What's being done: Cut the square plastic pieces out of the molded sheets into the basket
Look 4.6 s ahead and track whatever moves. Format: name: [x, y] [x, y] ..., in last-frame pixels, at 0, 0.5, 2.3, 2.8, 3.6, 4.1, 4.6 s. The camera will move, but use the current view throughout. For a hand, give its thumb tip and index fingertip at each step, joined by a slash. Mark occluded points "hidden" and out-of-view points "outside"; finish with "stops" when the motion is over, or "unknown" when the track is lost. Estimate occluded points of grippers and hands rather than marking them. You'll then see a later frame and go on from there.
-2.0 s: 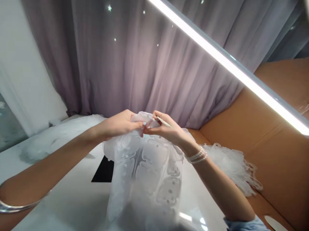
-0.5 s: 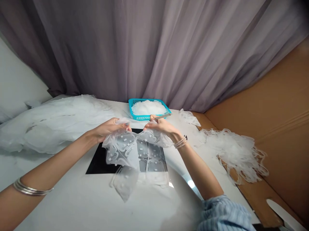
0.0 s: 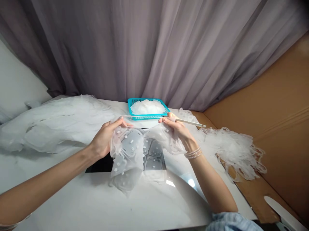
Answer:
white craft knife: [183, 121] [178, 131] [287, 171] [193, 146] [161, 137] [148, 163] [139, 166]
translucent molded plastic sheet: [159, 148] [163, 147] [187, 175] [168, 168] [156, 164] [158, 169] [156, 163]
translucent molded plastic sheet: [127, 154] [122, 167] [78, 205] [104, 169] [117, 152] [115, 146] [113, 150]
left hand: [125, 117]/[124, 127] [146, 140]/[144, 151] [124, 134]/[101, 148] unknown
right hand: [162, 118]/[172, 122] [156, 132]/[166, 128] [225, 150]/[238, 157] unknown

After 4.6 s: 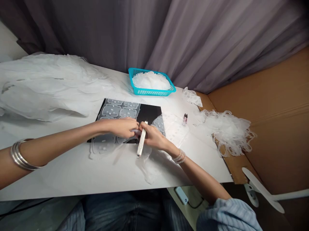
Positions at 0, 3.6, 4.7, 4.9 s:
white craft knife: [142, 140] [189, 159] [191, 127] [192, 130]
translucent molded plastic sheet: [159, 138] [150, 138] [154, 139] [150, 136]
translucent molded plastic sheet: [115, 123] [58, 91] hidden hidden
left hand: [134, 134]/[131, 137] [98, 63]/[91, 63] [145, 126]/[145, 127] [145, 122]/[147, 121]
right hand: [139, 137]/[143, 133] [179, 143]/[184, 151] [188, 130]/[193, 128] [188, 131]/[194, 130]

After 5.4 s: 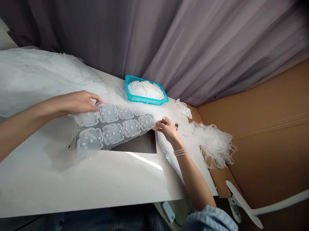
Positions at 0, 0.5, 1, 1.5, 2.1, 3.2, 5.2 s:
white craft knife: [165, 122] [167, 125] [157, 125] [151, 137] [150, 143] [167, 111] hidden
translucent molded plastic sheet: [116, 127] [109, 125] [107, 128] [106, 129] [107, 129] [107, 119] [107, 125]
right hand: [157, 122]/[164, 121] [155, 117]/[150, 117] [142, 124]/[139, 127] [140, 129]/[136, 130] [147, 127]/[143, 122] [158, 109]/[154, 109] unknown

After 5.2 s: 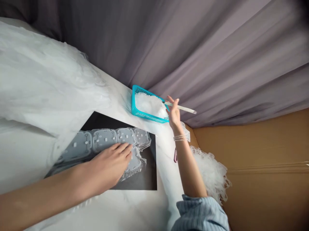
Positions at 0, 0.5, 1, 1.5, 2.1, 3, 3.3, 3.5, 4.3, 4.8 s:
white craft knife: hidden [191, 160] [148, 177] [142, 190] [122, 209] [199, 174] [195, 207] [172, 190] [162, 188] [164, 181]
translucent molded plastic sheet: [104, 149] [106, 158] [102, 154] [102, 154] [102, 153] [107, 152] stops
square translucent plastic piece: hidden hidden hidden hidden hidden [160, 156] [128, 172] [127, 167] [127, 167] [128, 172]
left hand: [123, 165]/[131, 157] [156, 196]/[166, 186] [107, 189]/[119, 166] [108, 194]/[123, 172] [106, 195]/[120, 170] [137, 156]/[138, 162] [139, 155]/[142, 160] [140, 164]/[140, 161] [140, 170]/[138, 166] [144, 177]/[141, 166]

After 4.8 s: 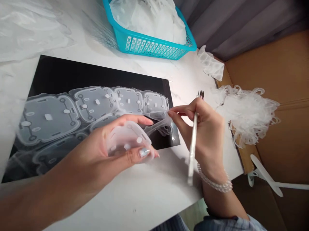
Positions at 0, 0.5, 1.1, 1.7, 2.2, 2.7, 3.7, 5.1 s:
white craft knife: [194, 141] [226, 169] [232, 167] [250, 161] [255, 14] [221, 41] [187, 71] [147, 184]
translucent molded plastic sheet: [94, 117] [94, 117] [94, 117] [94, 117] [94, 117] [107, 125] [126, 114] [124, 111]
square translucent plastic piece: [128, 141] [129, 139] [131, 143] [136, 144] [183, 13] hidden hidden hidden
left hand: [157, 146]/[151, 127] [152, 136]/[149, 148] [148, 138]/[144, 141] [136, 121]/[141, 116] [125, 116]/[134, 99] [136, 165]/[137, 150] [121, 144]/[133, 123] [113, 153]/[129, 136]
right hand: [171, 116]/[187, 127] [157, 151]/[213, 166] [164, 145]/[209, 159] [167, 128]/[197, 131] outside/[227, 19] unknown

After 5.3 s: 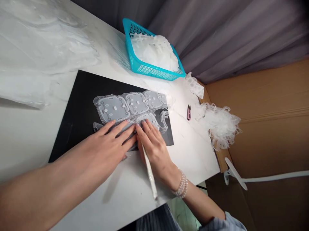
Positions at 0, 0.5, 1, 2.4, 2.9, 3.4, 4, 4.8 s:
white craft knife: [148, 166] [235, 135] [211, 121] [207, 117] [227, 102] [199, 58] [179, 104] [213, 132]
translucent molded plastic sheet: [131, 116] [129, 118] [130, 115] [130, 115] [130, 115] [130, 116] [131, 117] [142, 115]
square translucent plastic piece: hidden [210, 120] [169, 122] [162, 118] [173, 91] hidden hidden hidden
left hand: [123, 148]/[135, 136] [126, 150]/[137, 137] [149, 123]/[148, 117] [145, 117]/[146, 121] unknown
right hand: [140, 139]/[133, 126] [214, 121]/[214, 118] [200, 113]/[196, 108] [194, 113]/[191, 100] [203, 88]/[197, 80] [189, 35]/[175, 41] [173, 94]/[178, 96] [204, 111]/[193, 106]

